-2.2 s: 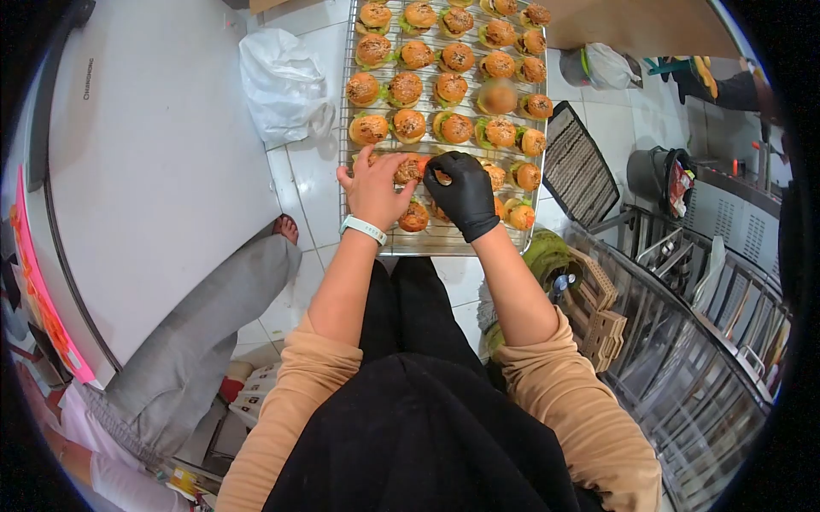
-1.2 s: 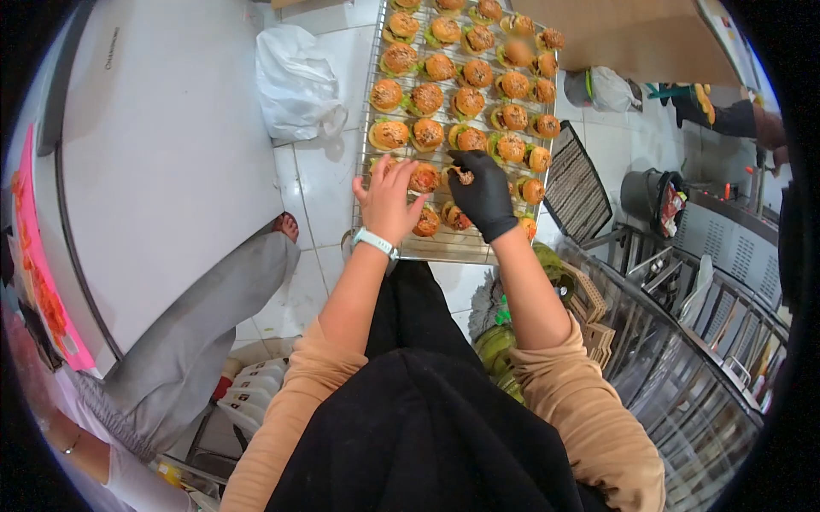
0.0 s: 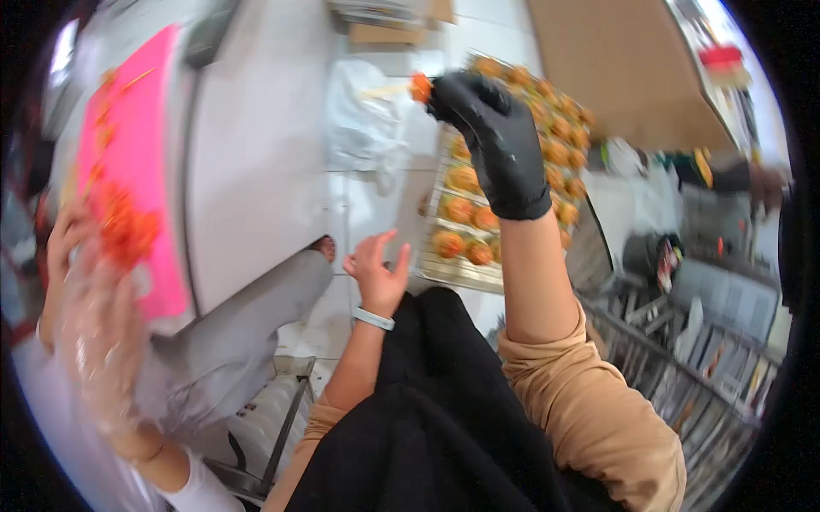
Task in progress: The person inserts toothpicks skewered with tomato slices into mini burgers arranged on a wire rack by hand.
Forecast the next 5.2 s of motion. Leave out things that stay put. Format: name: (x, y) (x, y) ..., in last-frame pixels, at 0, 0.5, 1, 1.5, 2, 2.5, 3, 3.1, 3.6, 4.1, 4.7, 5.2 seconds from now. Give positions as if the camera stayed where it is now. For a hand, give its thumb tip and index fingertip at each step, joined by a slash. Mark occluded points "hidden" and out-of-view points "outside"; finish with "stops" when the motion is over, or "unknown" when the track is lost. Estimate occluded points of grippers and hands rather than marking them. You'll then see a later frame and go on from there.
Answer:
toothpick with tomato slice: (413, 88) (543, 229) (531, 225) (514, 223) stops
toothpick with tomato slice: (124, 86) (124, 86) (124, 86) (124, 86) (124, 86) (124, 86) (298, 172) (378, 231) (537, 267) (568, 264) (573, 258) (579, 245)
left hand: (408, 249)/(397, 234) (516, 238)/(515, 214) (515, 229)/(516, 212) (512, 227)/(514, 211) (497, 239)/(495, 217) (393, 276)/(380, 259) (329, 239)/(334, 219) (374, 239)/(379, 221) (529, 273)/(529, 268) (535, 243)/(540, 215) (515, 236)/(521, 215) (527, 235)/(530, 214)
right hand: (454, 93)/(438, 84) (549, 236)/(551, 232) (536, 225)/(539, 221) (520, 225)/(521, 222) (552, 202)/(554, 191) (149, 74)/(159, 58) (331, 187)/(328, 181) (397, 240)/(394, 237) (545, 267)/(546, 256) (574, 268)/(571, 265) (578, 263)/(577, 261) (578, 250)/(579, 249)

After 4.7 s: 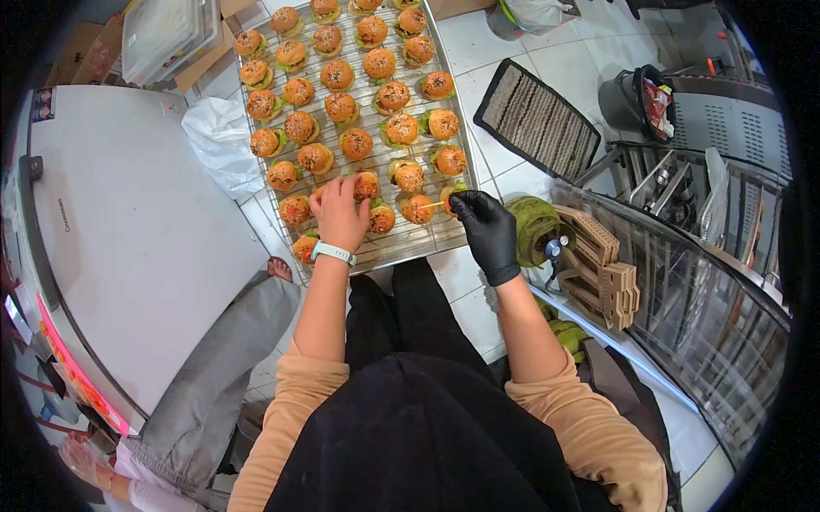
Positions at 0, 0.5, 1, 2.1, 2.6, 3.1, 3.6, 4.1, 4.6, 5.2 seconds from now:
toothpick with tomato slice: (437, 204) (441, 178) (428, 180) (403, 179) hidden hidden hidden hidden hidden hidden
toothpick with tomato slice: hidden hidden hidden hidden hidden (63, 368) (59, 376) (104, 309) (188, 238) (224, 218)
left hand: (366, 204)/(356, 177) (376, 196)/(362, 171) (409, 190)/(408, 169) (404, 189)/(400, 165) (335, 272)/(310, 250) (252, 340)/(234, 334) (116, 390)/(106, 369) (117, 327)/(101, 289) (181, 274)/(171, 221) (227, 236)/(216, 196)
right hand: (455, 203)/(455, 198) (449, 183)/(452, 179) (440, 184)/(440, 179) (409, 179)/(411, 174) (229, 161)/(220, 140) (60, 361)/(54, 350) (60, 365)/(61, 354) (113, 310)/(111, 290) (236, 221)/(235, 200) (301, 229)/(288, 206)

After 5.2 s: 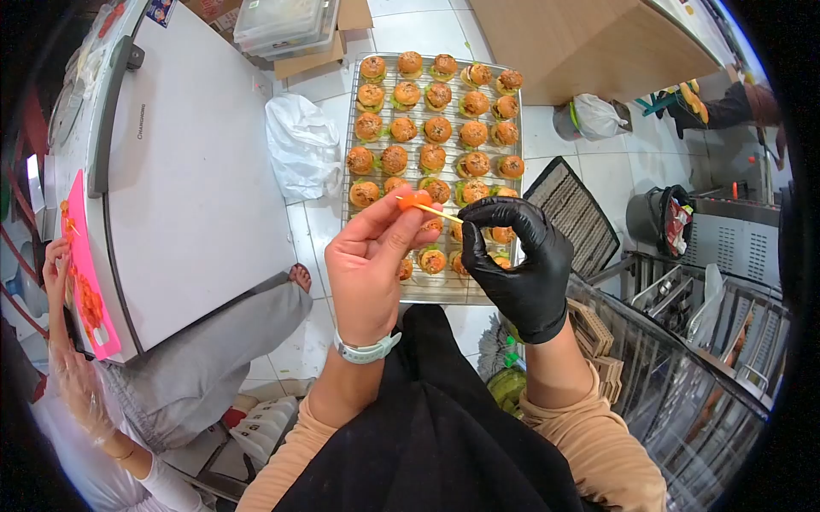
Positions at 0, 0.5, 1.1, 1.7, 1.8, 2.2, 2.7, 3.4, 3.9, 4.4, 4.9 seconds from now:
toothpick with tomato slice: (418, 204) (410, 206) (416, 212) (429, 214) (432, 217) (483, 234) (533, 239) (523, 223) (520, 227) (510, 229) (508, 228)
left hand: (413, 217)/(405, 186) (405, 216)/(397, 192) (409, 225)/(390, 195) (434, 228)/(434, 207) (436, 231)/(436, 210) (472, 246)/(476, 234) (526, 256)/(524, 241) (508, 242)/(509, 223) stops
right hand: (467, 234)/(479, 216) (466, 248)/(482, 227) (463, 247)/(472, 234) (467, 247)/(472, 230) (467, 249)/(469, 230) (499, 250)/(502, 226) (544, 240)/(539, 229) (529, 229)/(533, 222) (524, 234)/(528, 226) (512, 242)/(513, 232) (510, 239)/(512, 230)

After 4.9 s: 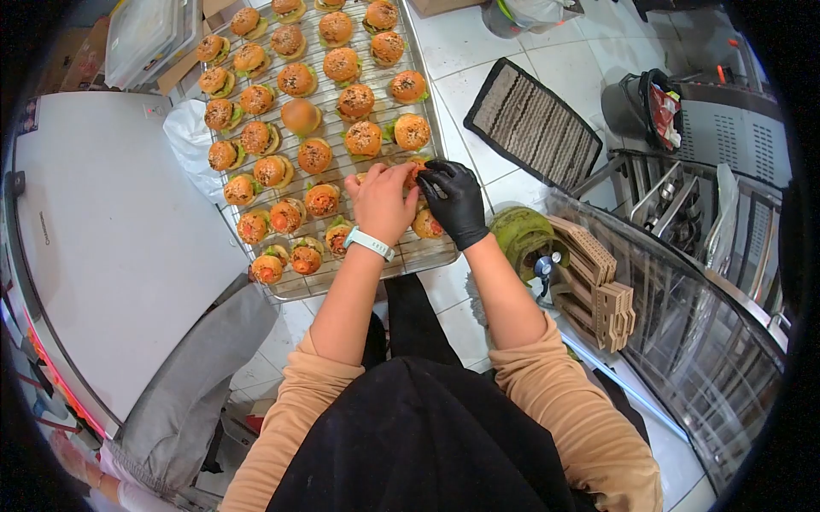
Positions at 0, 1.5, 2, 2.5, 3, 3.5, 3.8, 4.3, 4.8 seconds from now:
toothpick with tomato slice: hidden (38, 354) (75, 366) (85, 338) (86, 326) (112, 299) (126, 285) (211, 195) (226, 183)
left hand: (415, 188)/(413, 166) (134, 371)/(123, 361) (75, 380)/(68, 365) (83, 351)/(83, 337) (97, 342)/(91, 326) (113, 313)/(108, 307) (121, 301)/(118, 296) (215, 227)/(203, 212) (239, 205)/(223, 183)
right hand: (425, 184)/(425, 172) (41, 356)/(41, 343) (74, 380)/(69, 371) (65, 339)/(64, 328) (72, 323)/(77, 310) (98, 302)/(97, 293) (115, 291)/(114, 281) (211, 194)/(212, 187) (227, 191)/(225, 185)

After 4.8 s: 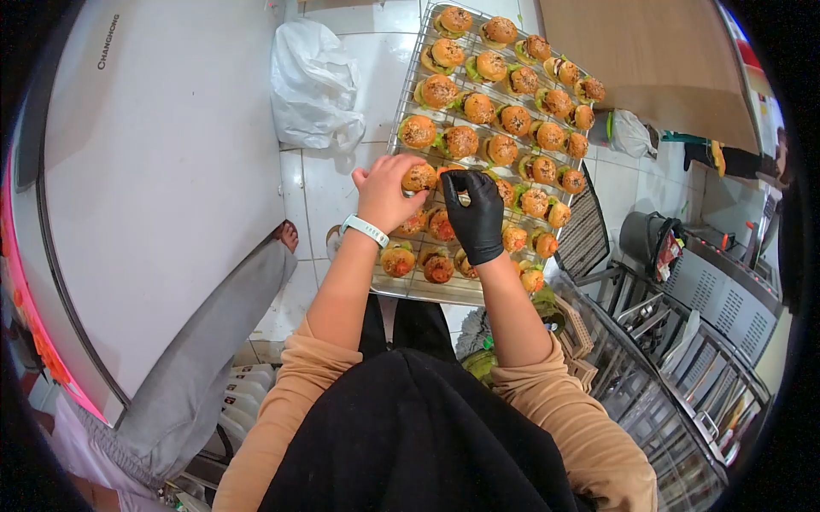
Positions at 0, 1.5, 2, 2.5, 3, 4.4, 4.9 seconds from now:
toothpick with tomato slice: (441, 173) (417, 189) stops
toothpick with tomato slice: hidden hidden hidden (50, 322) (443, 259) (462, 184) (458, 179)
left hand: (424, 194)/(422, 164) (349, 206)/(314, 171) (243, 333)/(219, 322) (132, 381)/(113, 348) (434, 265)/(442, 252) (452, 196)/(458, 171) (451, 203)/(443, 166)
right hand: (445, 184)/(448, 177) (440, 153)/(439, 131) unknown

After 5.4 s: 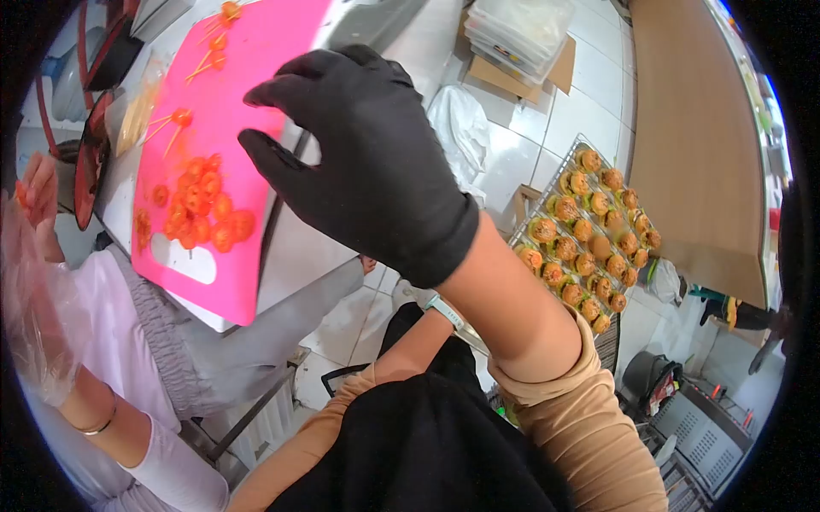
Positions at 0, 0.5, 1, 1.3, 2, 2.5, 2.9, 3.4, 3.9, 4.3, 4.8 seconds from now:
toothpick with tomato slice: (181, 119) (188, 113) (529, 259) (600, 295) (636, 322) (618, 325) (590, 314) (590, 306) (584, 297) (582, 292) (581, 291)
left hand: (496, 269)/(490, 242) (474, 273)/(463, 254) (514, 266)/(516, 229) (596, 305)/(599, 284) (628, 334)/(633, 318) (598, 316)/(602, 304) (579, 307)/(586, 290) (574, 304)/(582, 288) (569, 302)/(582, 285) stops
right hand: (264, 136)/(276, 114) (209, 99)/(217, 94) (549, 265)/(541, 252) (603, 306)/(599, 295) (631, 336)/(636, 327) (618, 332)/(615, 328) (589, 318)/(590, 319) (588, 311)/(591, 311) (582, 302)/(585, 303) (578, 299)/(582, 294) (578, 299)/(580, 294)

